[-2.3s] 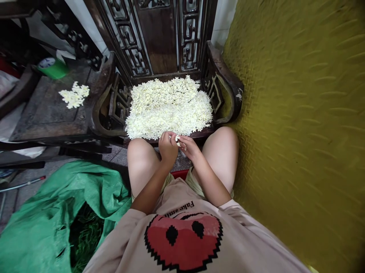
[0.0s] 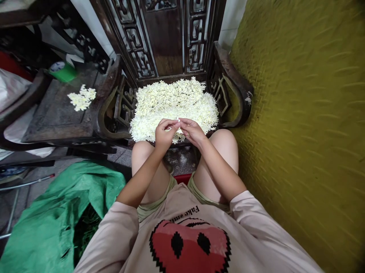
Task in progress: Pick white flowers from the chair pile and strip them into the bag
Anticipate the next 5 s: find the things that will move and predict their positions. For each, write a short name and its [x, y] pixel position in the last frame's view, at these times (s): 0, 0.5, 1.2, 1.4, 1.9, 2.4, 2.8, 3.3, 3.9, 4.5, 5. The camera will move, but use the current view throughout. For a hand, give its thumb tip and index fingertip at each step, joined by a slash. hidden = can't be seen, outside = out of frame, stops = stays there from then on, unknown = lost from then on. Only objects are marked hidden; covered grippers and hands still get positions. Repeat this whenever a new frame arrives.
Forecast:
small bunch of white flowers: [180, 127] [182, 130] [186, 127] [184, 128] [185, 123] [179, 126] [181, 125] [181, 124] [183, 119] [185, 120] [190, 118]
left hand: [181, 123]/[179, 123] [183, 123]/[181, 124] [186, 115]/[184, 120] [183, 115]/[181, 121] [184, 115]/[183, 120] [182, 119]/[179, 119] [181, 118]/[180, 120] [176, 118]/[179, 119] [185, 111]/[182, 114] [187, 110]/[183, 115] [170, 117]/[169, 121]
right hand: [178, 122]/[178, 120] [181, 122]/[181, 121] [186, 116]/[186, 116] [183, 116]/[183, 117] [183, 116]/[185, 120] [178, 118]/[179, 119] [180, 119]/[182, 121] [180, 117]/[180, 117] [183, 111]/[184, 116] [184, 108]/[186, 119] [193, 105]/[191, 112]

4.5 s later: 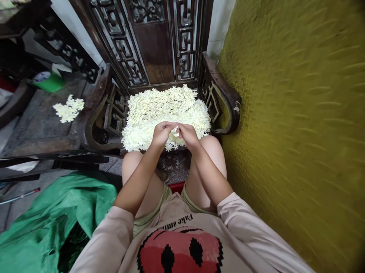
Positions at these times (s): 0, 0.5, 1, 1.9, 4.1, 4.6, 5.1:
small bunch of white flowers: [176, 132] [182, 130] [176, 131] [164, 138] hidden hidden hidden
left hand: [177, 122]/[174, 127] [163, 128]/[161, 132] [155, 117]/[154, 119] [157, 133]/[156, 130] unknown
right hand: [175, 121]/[177, 131] [184, 117]/[182, 124] [176, 118]/[179, 127] [165, 127]/[165, 134] unknown

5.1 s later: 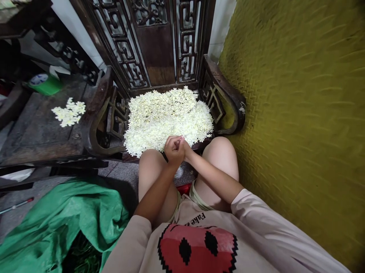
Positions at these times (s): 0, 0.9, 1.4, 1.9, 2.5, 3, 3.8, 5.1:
left hand: [183, 138]/[182, 138] [174, 134]/[171, 134] [175, 134]/[174, 134] [174, 134]/[172, 136] [175, 134]/[174, 137] [174, 135]/[171, 139] [157, 127]/[160, 132] [176, 135]/[176, 132]
right hand: [171, 135]/[174, 142] [174, 134]/[174, 134] [175, 132]/[175, 133] [173, 135]/[174, 135] [175, 134]/[176, 135] [171, 137]/[171, 137] [182, 133]/[181, 135] [178, 132]/[179, 134]

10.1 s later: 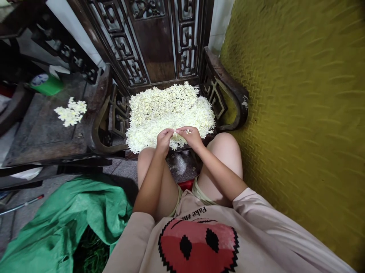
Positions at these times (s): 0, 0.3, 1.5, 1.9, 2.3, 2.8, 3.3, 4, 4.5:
small bunch of white flowers: [177, 135] [179, 134] [180, 139] [178, 145] [181, 143] [184, 141] [183, 142] [182, 142] [180, 142]
left hand: [175, 129]/[173, 132] [175, 128]/[174, 131] [178, 135]/[176, 135] [174, 141]/[173, 143] [175, 141]/[173, 144] [169, 136]/[168, 139] [179, 139]/[178, 140] [178, 137]/[179, 138] [176, 136]/[174, 142]
right hand: [175, 130]/[175, 132] [175, 130]/[175, 131] [177, 134]/[176, 135] [174, 142]/[174, 142] [176, 138]/[177, 140] [181, 135]/[183, 137] stops

